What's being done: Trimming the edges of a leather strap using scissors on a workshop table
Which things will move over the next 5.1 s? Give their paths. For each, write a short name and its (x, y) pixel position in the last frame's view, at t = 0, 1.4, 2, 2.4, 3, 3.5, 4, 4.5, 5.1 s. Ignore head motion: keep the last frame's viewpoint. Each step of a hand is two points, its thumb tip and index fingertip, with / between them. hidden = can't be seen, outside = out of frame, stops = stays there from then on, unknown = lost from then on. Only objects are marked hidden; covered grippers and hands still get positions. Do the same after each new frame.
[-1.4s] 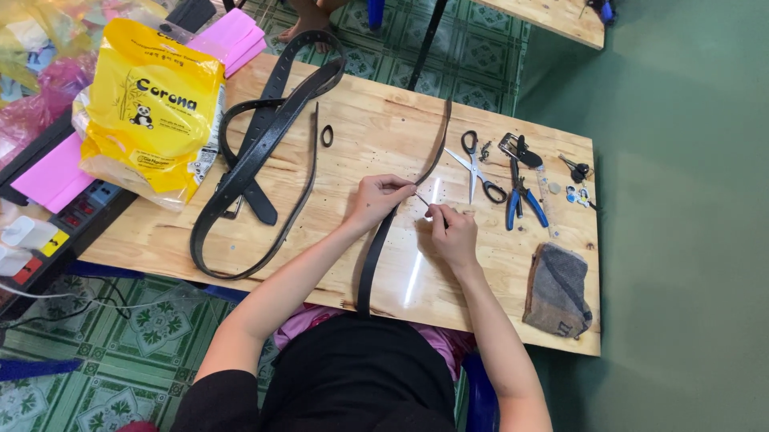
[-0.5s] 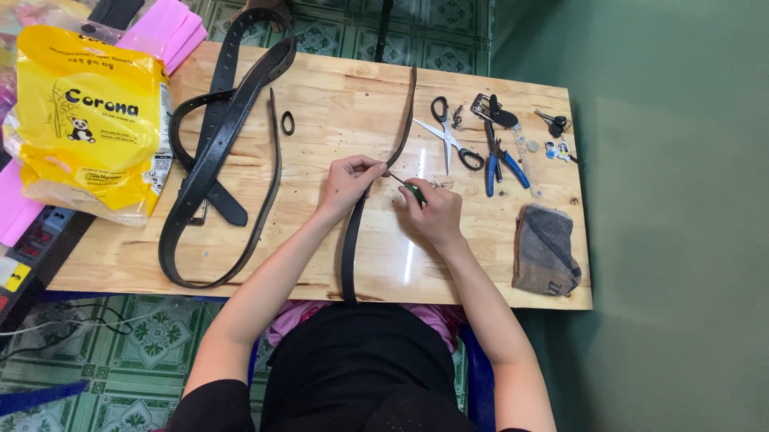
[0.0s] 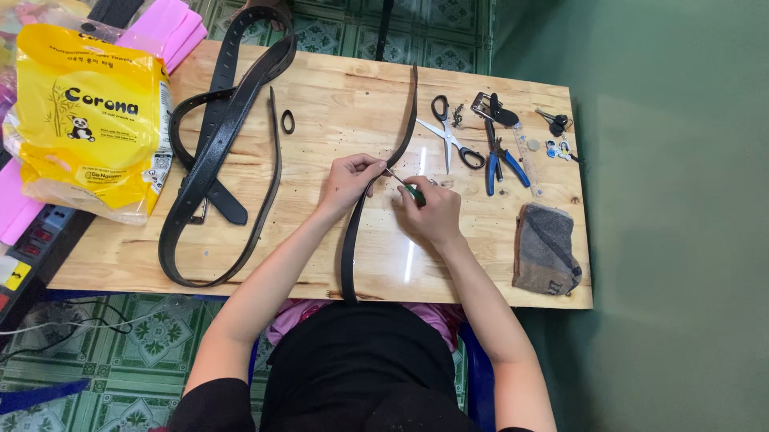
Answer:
black leather strap: (370, 184) (374, 186) (376, 186) (376, 186) (375, 188) (376, 189) (379, 185) (379, 187) (384, 191)

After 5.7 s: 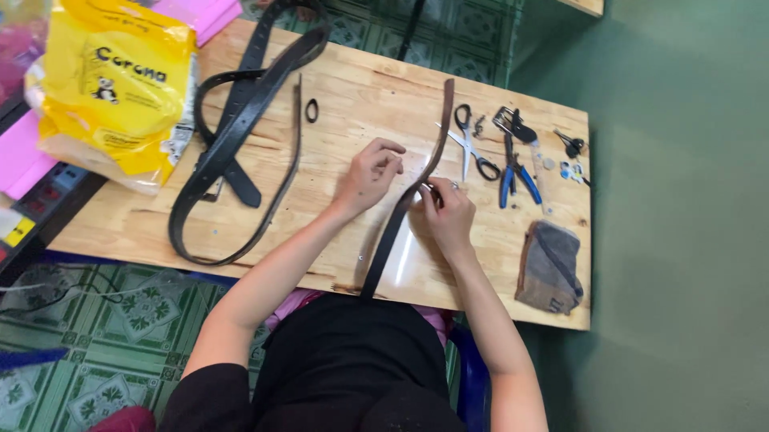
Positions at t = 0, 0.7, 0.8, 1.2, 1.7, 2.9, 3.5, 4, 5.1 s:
green-handled screwdriver: (435, 196) (444, 189) (445, 187) (444, 194) (440, 193) (453, 193) (437, 198) (435, 198) (440, 193)
left hand: (399, 159)/(402, 170) (417, 191)/(412, 146) (412, 188)/(406, 141) (415, 181)/(411, 156) (405, 168)/(406, 155) (414, 172)/(420, 158) stops
right hand: (423, 188)/(426, 182) (433, 184)/(437, 172) (435, 184)/(438, 170) (435, 183)/(434, 174) (431, 184)/(429, 176) (449, 177)/(444, 164) (423, 188)/(418, 182) (428, 187)/(424, 180) (432, 185)/(425, 185)

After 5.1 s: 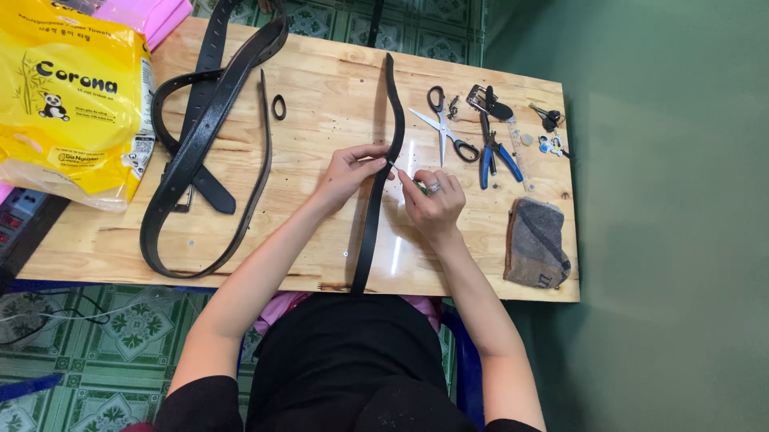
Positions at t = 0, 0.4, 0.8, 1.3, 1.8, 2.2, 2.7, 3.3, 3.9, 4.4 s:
left hand: (389, 163)/(393, 148) (385, 162)/(391, 148) (388, 163)/(391, 145) (389, 166)/(394, 148) (393, 166)/(398, 148) (390, 165)/(393, 144) (381, 164)/(381, 146) (374, 160)/(376, 145) stops
right hand: (407, 175)/(399, 175) (414, 168)/(409, 169) (400, 173)/(399, 172) (402, 173)/(401, 172) (410, 169)/(408, 169) (416, 165)/(418, 163) (412, 167)/(412, 165) (409, 166)/(411, 166) stops

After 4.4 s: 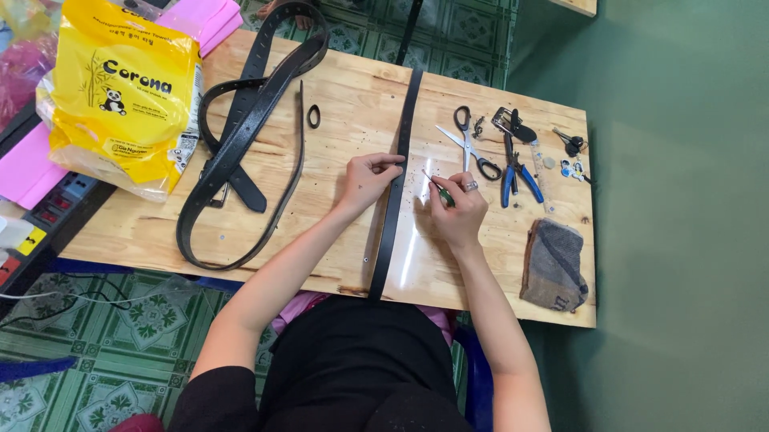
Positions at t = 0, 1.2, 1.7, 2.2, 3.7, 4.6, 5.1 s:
left hand: (400, 168)/(403, 157) (407, 177)/(404, 148) (414, 184)/(419, 157) (410, 185)/(418, 160) (403, 184)/(413, 160) stops
right hand: (431, 183)/(432, 180) (431, 182)/(433, 179) (429, 183)/(429, 181) (424, 187)/(425, 186) (423, 195)/(416, 179) (423, 189)/(424, 183) (424, 192)/(424, 189)

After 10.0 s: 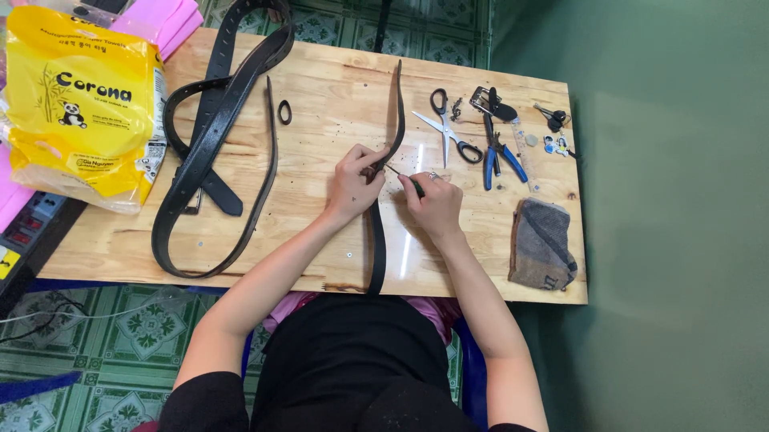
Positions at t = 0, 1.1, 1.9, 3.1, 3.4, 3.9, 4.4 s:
right hand: (399, 178)/(410, 183) (399, 180)/(406, 178) (399, 180)/(402, 185) (402, 182)/(403, 180) (402, 177)/(397, 180) stops

